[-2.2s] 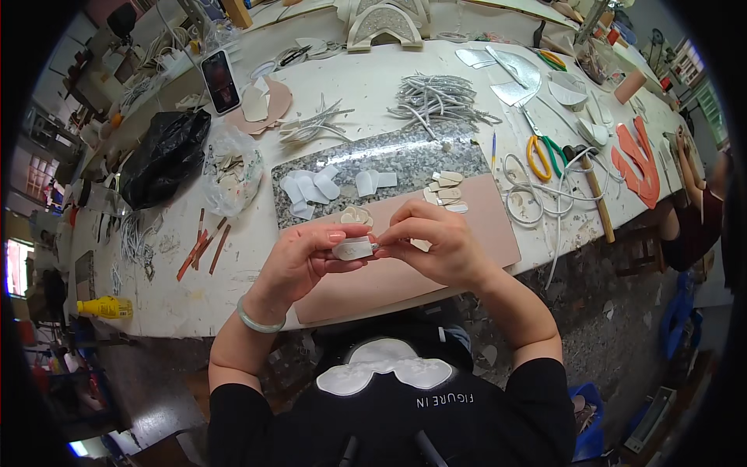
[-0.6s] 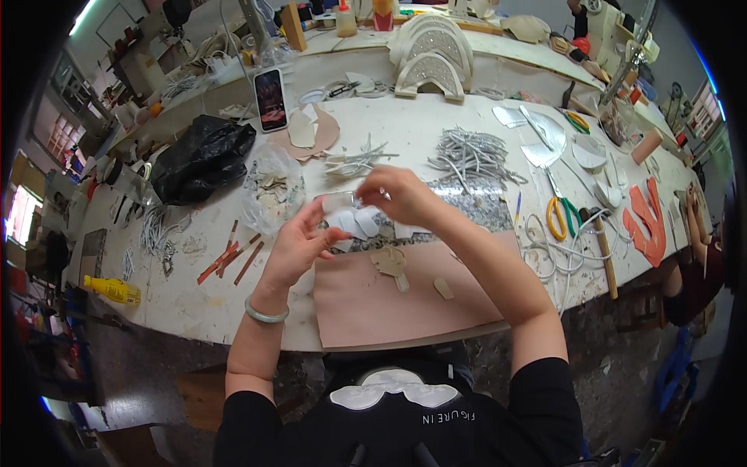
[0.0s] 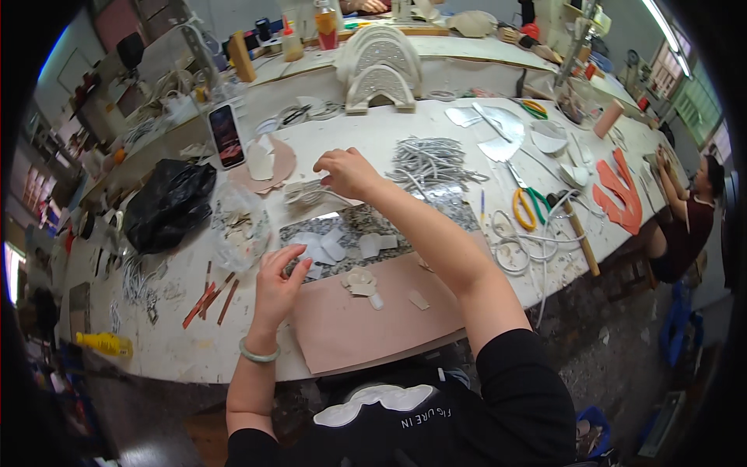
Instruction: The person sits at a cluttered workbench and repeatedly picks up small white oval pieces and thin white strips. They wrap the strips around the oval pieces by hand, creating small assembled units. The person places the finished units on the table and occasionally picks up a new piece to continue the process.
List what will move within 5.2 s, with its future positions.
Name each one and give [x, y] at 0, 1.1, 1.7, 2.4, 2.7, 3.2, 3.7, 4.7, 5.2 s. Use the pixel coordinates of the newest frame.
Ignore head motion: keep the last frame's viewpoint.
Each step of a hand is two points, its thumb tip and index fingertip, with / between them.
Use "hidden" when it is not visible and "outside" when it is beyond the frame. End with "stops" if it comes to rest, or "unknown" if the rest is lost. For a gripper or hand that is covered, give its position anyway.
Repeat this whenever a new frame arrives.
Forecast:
short silver cord: hidden [443, 246] [425, 313] [420, 299] [432, 308] [409, 316] [404, 316] [390, 303] [390, 303]
beige oval tab: [418, 300] [423, 302] [398, 290] [390, 301] [381, 294] [379, 289] [382, 315] [363, 303] [360, 302]
left hand: [309, 264]/[304, 249] [415, 305]/[415, 292] [387, 298]/[393, 297] [373, 307]/[379, 305] [358, 300]/[368, 300] [361, 303]/[369, 296] [386, 318]/[386, 295] [361, 310]/[362, 293] [360, 309]/[359, 293]
right hand: [330, 180]/[324, 172] [438, 253]/[438, 243] [422, 308]/[411, 296] [409, 302]/[406, 297] [418, 310]/[415, 299] [395, 300]/[394, 276] [405, 318]/[401, 306] [391, 305]/[385, 306] [385, 302]/[384, 316]

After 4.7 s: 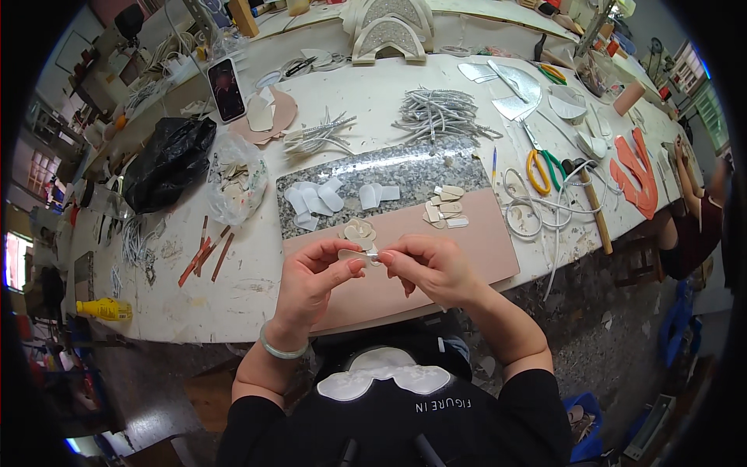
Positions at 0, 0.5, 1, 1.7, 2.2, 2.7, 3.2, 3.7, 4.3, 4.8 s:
short silver cord: [385, 258] [386, 258] [386, 259] [419, 262] [412, 251] [406, 267] [402, 266] [401, 267] [396, 257] [337, 146]
beige oval tab: [354, 256] [350, 255] [350, 253] [385, 257] [387, 250] [364, 271] [358, 276] [361, 275] [353, 262] [309, 153]
white oval piece: hidden hidden hidden hidden hidden [355, 255] [358, 273] [361, 273] [353, 261] [309, 152]
left hand: [353, 265]/[356, 247] [353, 263]/[353, 246] [352, 263]/[351, 245] [325, 206]/[320, 182] [332, 203]/[336, 189] [347, 261]/[365, 242] [346, 266]/[371, 256] [359, 274]/[372, 256] [355, 265]/[366, 251] [295, 208]/[292, 187]
right hand: [386, 260]/[380, 262] [380, 257]/[379, 273] [375, 263]/[374, 273] [404, 269]/[404, 270] [399, 258]/[390, 246] [390, 272]/[398, 265] [386, 276]/[393, 269] [383, 274]/[388, 267] [379, 264]/[387, 258] [331, 154]/[330, 151]

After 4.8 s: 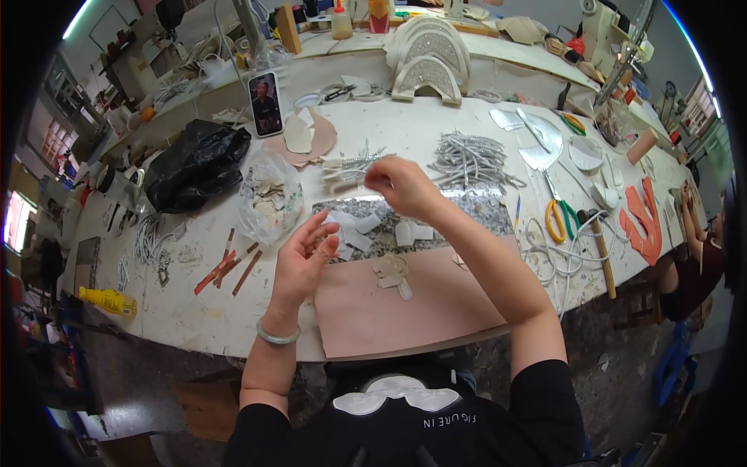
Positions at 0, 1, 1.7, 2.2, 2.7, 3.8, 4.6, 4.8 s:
short silver cord: hidden [454, 168] [438, 253] [423, 288] [422, 293] [434, 306] [424, 295] [417, 302]
beige oval tab: hidden hidden [386, 278] [391, 276] [386, 276] [387, 297] [378, 293] [381, 299]
left hand: [333, 237]/[328, 216] [357, 256]/[353, 239] [386, 290]/[383, 276] [383, 279]/[384, 273] [376, 290]/[386, 280] [372, 296]/[378, 300] [373, 296]/[380, 284] [376, 301]/[383, 289]
right hand: [369, 188]/[368, 185] [457, 164]/[455, 160] [430, 260]/[418, 239] [399, 291]/[403, 275] [402, 299]/[393, 280] [408, 304]/[407, 296] [415, 300]/[407, 286] [412, 305]/[408, 302]

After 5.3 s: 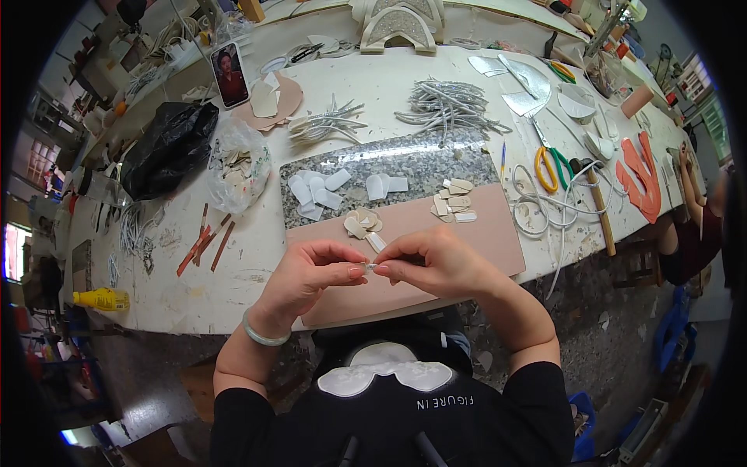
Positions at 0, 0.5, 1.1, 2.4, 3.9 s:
short silver cord: [400, 262] [401, 264] [403, 269] [409, 263] [411, 251]
left hand: [355, 269]/[360, 258] [358, 272]/[364, 262] [363, 252]/[371, 231] [352, 245]/[366, 227] [363, 258]/[368, 242]
right hand: [385, 269]/[380, 267] [385, 273]/[379, 270] [383, 282]/[390, 271] [396, 271]/[380, 252] [394, 263]/[391, 254]

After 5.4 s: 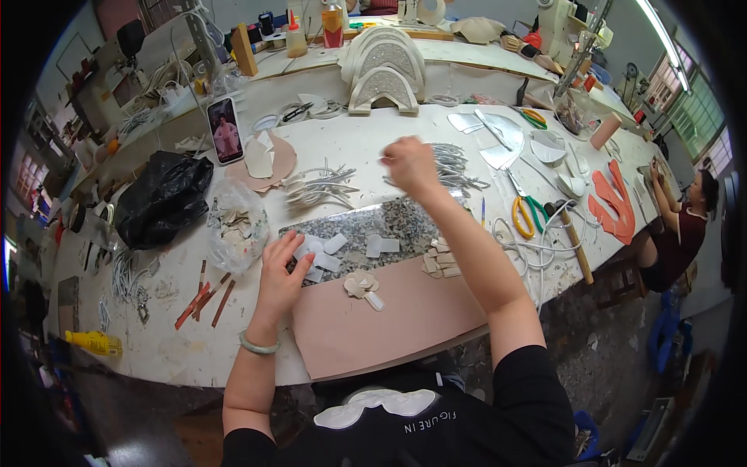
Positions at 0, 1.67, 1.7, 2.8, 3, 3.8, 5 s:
short silver cord: hidden [362, 255] [363, 255] [369, 214] [375, 210] [406, 266] [375, 321]
beige oval tab: hidden hidden hidden hidden hidden [341, 275] [349, 289]
left hand: [312, 258]/[302, 238] [354, 301]/[347, 285] [354, 300]/[349, 282] [365, 204]/[378, 201] [365, 199]/[377, 191] [346, 287]/[345, 267] [335, 282]/[337, 280]
right hand: [382, 162]/[382, 157] [383, 273]/[388, 273] [384, 272]/[389, 272] [420, 219]/[420, 207] [414, 220]/[416, 198] [408, 268]/[394, 264] [376, 303]/[364, 293]

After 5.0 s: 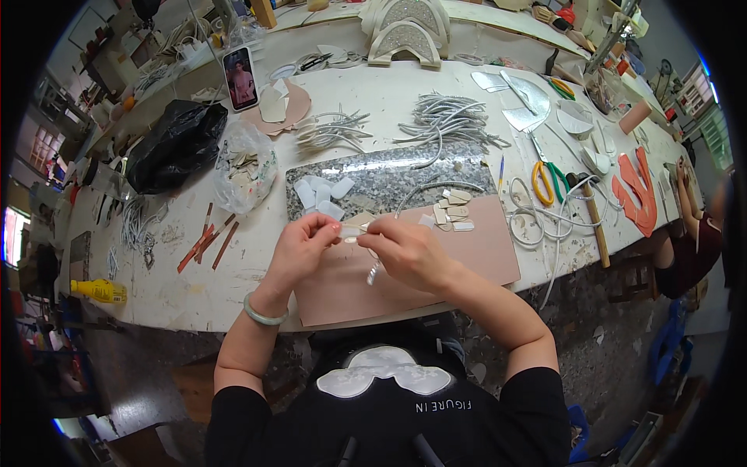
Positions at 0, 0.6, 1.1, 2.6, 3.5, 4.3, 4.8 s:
short silver cord: [375, 270] [379, 251] [407, 237] [393, 259] [389, 265] [386, 269] [394, 263]
beige oval tab: [350, 233] [353, 224] [359, 220] [349, 251] [345, 260] [343, 274] [349, 265]
white oval piece: hidden hidden hidden hidden hidden [338, 248] [349, 261]
left hand: [337, 225]/[340, 225] [346, 228]/[339, 208] [346, 246]/[342, 218] [346, 257]/[348, 244] [343, 264]/[346, 246] [326, 256]/[339, 241] [324, 256]/[338, 244]
right hand: [378, 250]/[365, 239] [369, 237]/[362, 222] [374, 236]/[368, 235] [379, 268]/[373, 251] [365, 272]/[371, 265] [374, 280]/[364, 264] [379, 273]/[377, 259]

